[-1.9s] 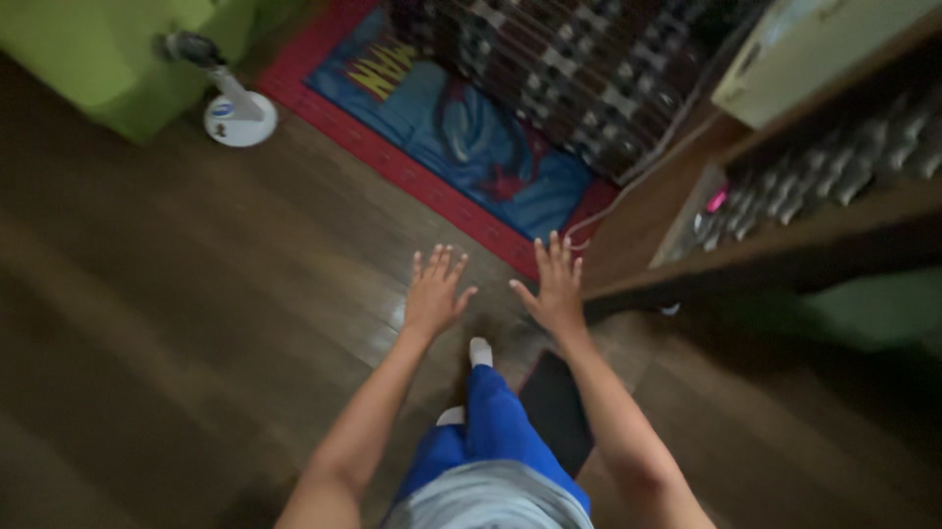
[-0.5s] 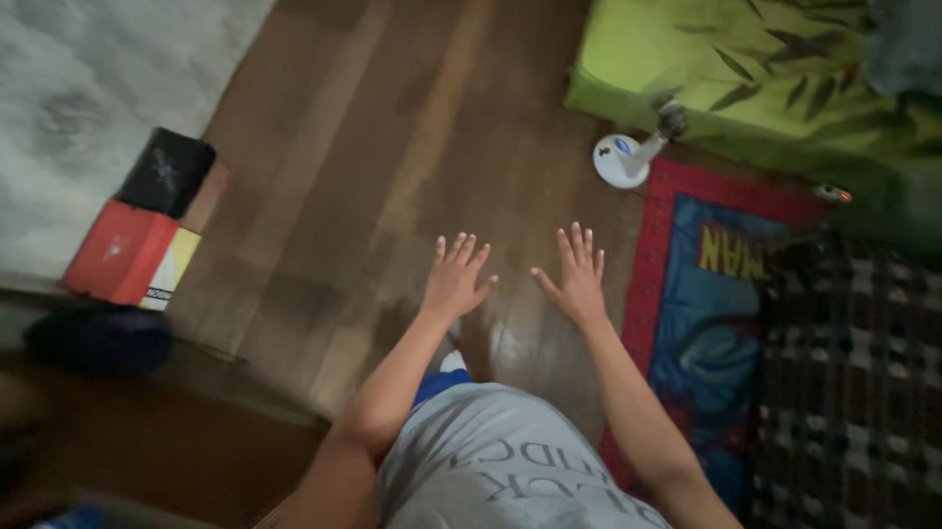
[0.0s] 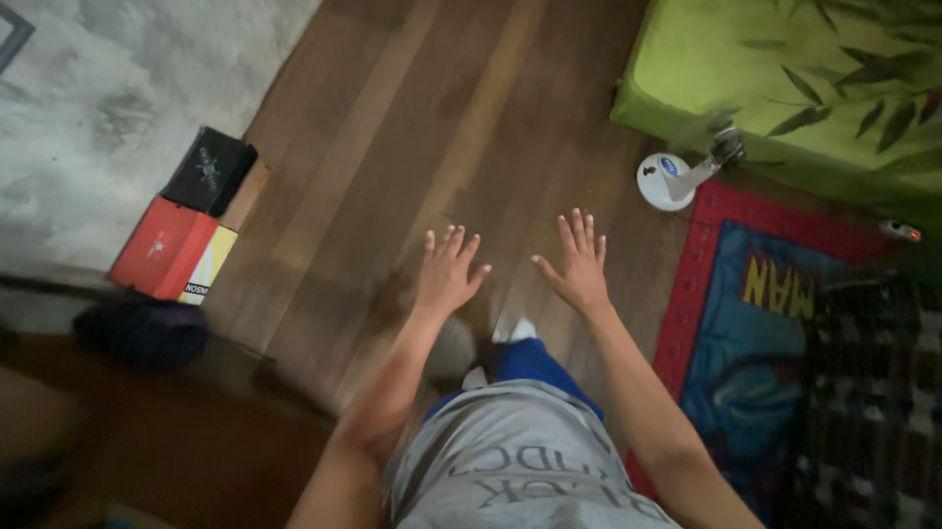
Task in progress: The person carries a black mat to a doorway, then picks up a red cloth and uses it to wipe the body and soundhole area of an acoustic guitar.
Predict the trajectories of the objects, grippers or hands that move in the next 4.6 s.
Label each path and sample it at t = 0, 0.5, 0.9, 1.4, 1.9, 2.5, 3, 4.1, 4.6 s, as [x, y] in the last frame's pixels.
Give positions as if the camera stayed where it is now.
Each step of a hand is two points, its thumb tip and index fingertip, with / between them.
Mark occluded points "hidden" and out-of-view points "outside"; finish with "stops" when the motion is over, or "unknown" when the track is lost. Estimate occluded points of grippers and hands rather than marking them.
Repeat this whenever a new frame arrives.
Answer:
left hand: [487, 267]/[474, 235] [510, 143]/[497, 114] [523, 58]/[508, 29] outside outside outside outside outside outside
right hand: [535, 261]/[564, 218] [538, 140]/[565, 96] [547, 54]/[569, 8] outside outside outside outside outside outside

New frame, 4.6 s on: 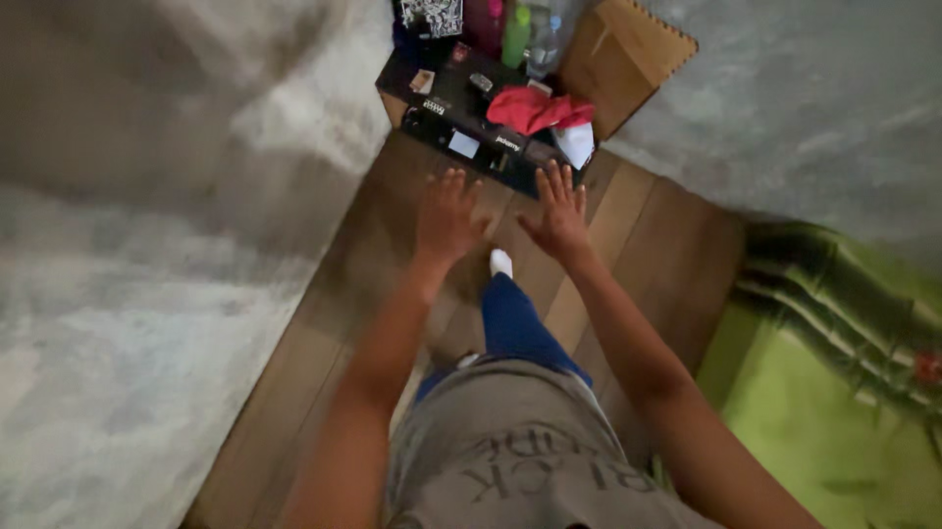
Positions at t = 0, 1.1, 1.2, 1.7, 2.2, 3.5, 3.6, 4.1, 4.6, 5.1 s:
red cloth: [536, 112] [536, 112] [536, 112] [540, 111] [548, 102] [409, 114] [391, 134] [322, 201] [287, 321] [253, 444]
left hand: [492, 218]/[477, 180] [502, 128]/[497, 109] [504, 123]/[501, 103] [511, 123]/[506, 108] [536, 101]/[535, 75] [352, 128]/[337, 119] [314, 137]/[299, 129] [275, 207]/[249, 187] [226, 370]/[240, 336] [213, 517]/[208, 490]
right hand: [518, 219]/[541, 168] [513, 129]/[522, 99] [516, 126]/[525, 96] [524, 124]/[531, 95] [527, 120]/[532, 103] [420, 119]/[419, 92] [403, 133]/[399, 104] [340, 217]/[316, 192] [283, 318]/[244, 314] [234, 426]/[201, 452]

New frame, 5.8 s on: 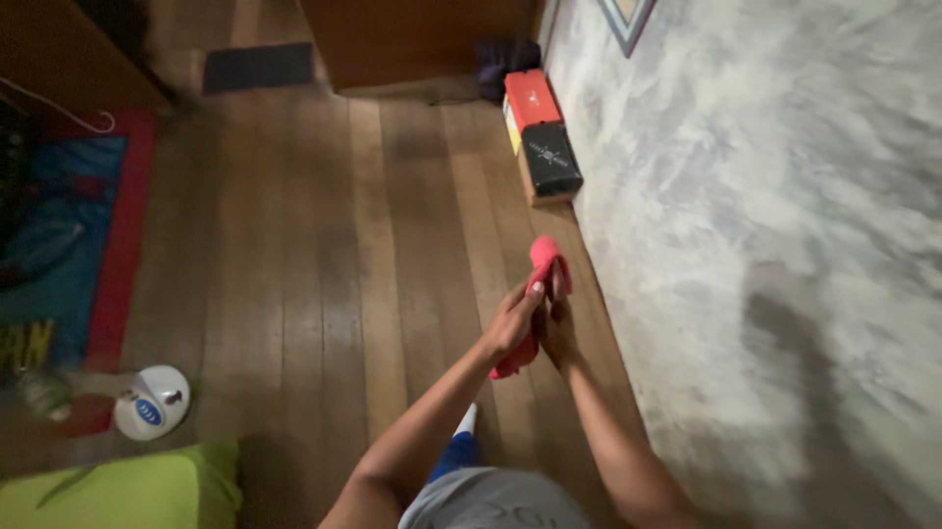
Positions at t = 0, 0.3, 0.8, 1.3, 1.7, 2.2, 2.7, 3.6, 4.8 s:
red cloth: [539, 294] [495, 257] [469, 198] [464, 131] [461, 76] [438, 29] outside outside outside
left hand: [537, 286]/[546, 277] [499, 256]/[501, 237] [479, 214]/[476, 193] [475, 123]/[469, 102] [472, 67]/[467, 49] [441, 14]/[441, 2] outside outside outside
right hand: [536, 293]/[555, 261] [496, 257]/[523, 224] [468, 201]/[496, 176] [474, 130]/[484, 117] [471, 70]/[473, 60] [445, 30]/[451, 22] outside outside outside

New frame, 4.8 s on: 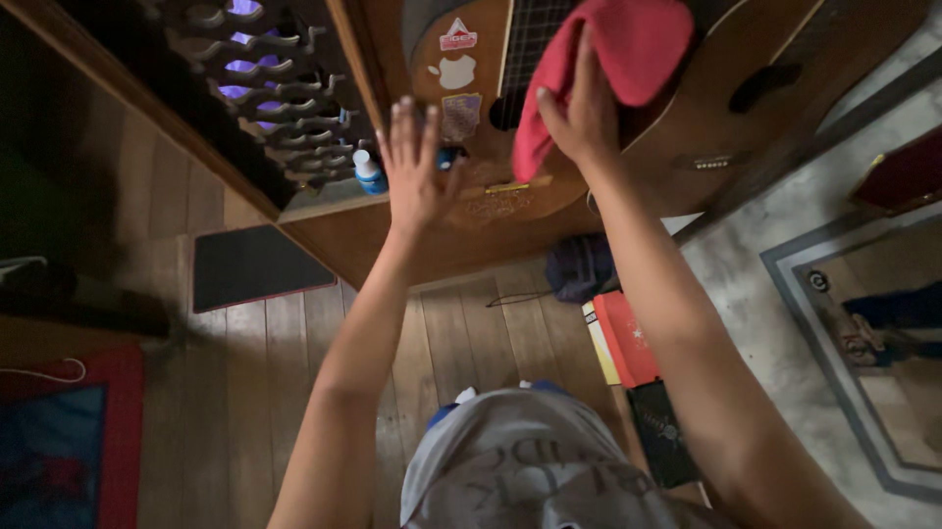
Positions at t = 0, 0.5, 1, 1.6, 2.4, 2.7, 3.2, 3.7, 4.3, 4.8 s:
red cloth: [611, 62] [605, 75] [573, 162] [633, 21] [578, 145] [574, 171] [510, 24] [497, 100] [490, 167] outside
left hand: [458, 157]/[419, 106] [483, 166]/[468, 106] unknown
right hand: [546, 91]/[593, 28] [558, 94]/[562, 59] [549, 165]/[538, 147] [576, 53]/[592, 3] [551, 161]/[547, 135] [559, 195]/[539, 171] [488, 70]/[462, 34] [471, 122]/[457, 91] [505, 56]/[502, 28] outside

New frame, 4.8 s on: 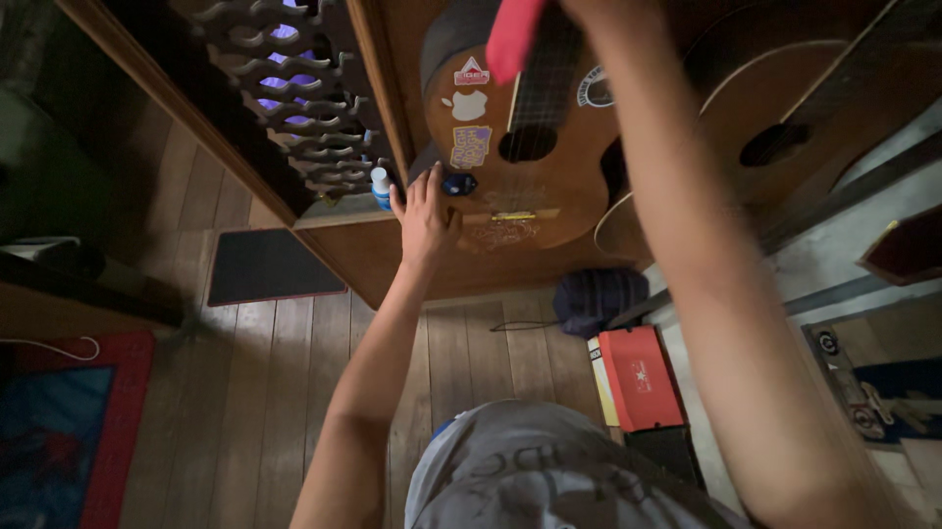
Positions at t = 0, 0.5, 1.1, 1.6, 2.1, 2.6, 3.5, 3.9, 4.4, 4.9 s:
red cloth: [514, 35] [511, 58] [556, 93] [541, 166] [515, 90] [485, 159] [481, 220] [514, 83] [470, 173] [469, 213]
left hand: [456, 213]/[435, 163] [458, 214]/[436, 166] [483, 200]/[473, 134] [479, 207]/[473, 146] [461, 215]/[426, 163] [447, 221]/[407, 174] [434, 217]/[402, 170] [427, 212]/[401, 168] stops
right hand: outside outside [530, 126]/[529, 100] [520, 168]/[513, 143] [493, 110]/[484, 88] [462, 171]/[463, 136] [461, 218]/[463, 197] [465, 107]/[475, 78] [456, 191]/[448, 170] [456, 228]/[449, 203]

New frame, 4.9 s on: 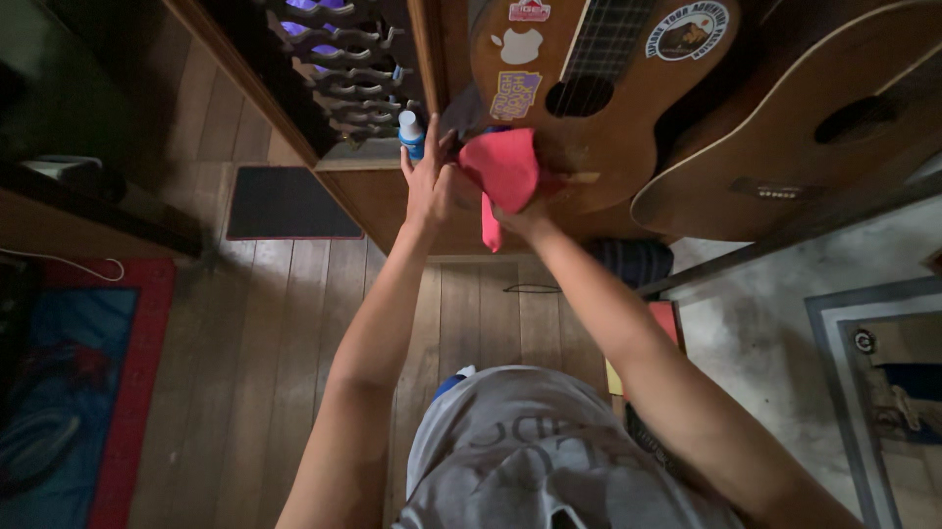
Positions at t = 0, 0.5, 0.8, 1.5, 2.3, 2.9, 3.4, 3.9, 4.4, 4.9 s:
red cloth: [500, 170] [510, 206] [520, 134] [514, 173] [644, 158] [633, 128] [604, 180] [623, 178] [613, 203] [616, 189]
left hand: [449, 168]/[433, 118] [449, 170]/[434, 121] [449, 167]/[435, 121] [452, 169]/[436, 121] [456, 167]/[438, 119] [457, 166]/[439, 120] [458, 168]/[438, 120] [600, 223]/[610, 168] [616, 175]/[608, 172] [561, 150]/[556, 150]
right hand: [485, 186]/[481, 158] [500, 226]/[501, 195] [473, 164]/[494, 126] [477, 174]/[495, 145] [597, 158]/[643, 131] [599, 144]/[599, 133] [588, 204]/[574, 180] [575, 217]/[580, 198] [614, 204]/[654, 173] [637, 150]/[638, 117]

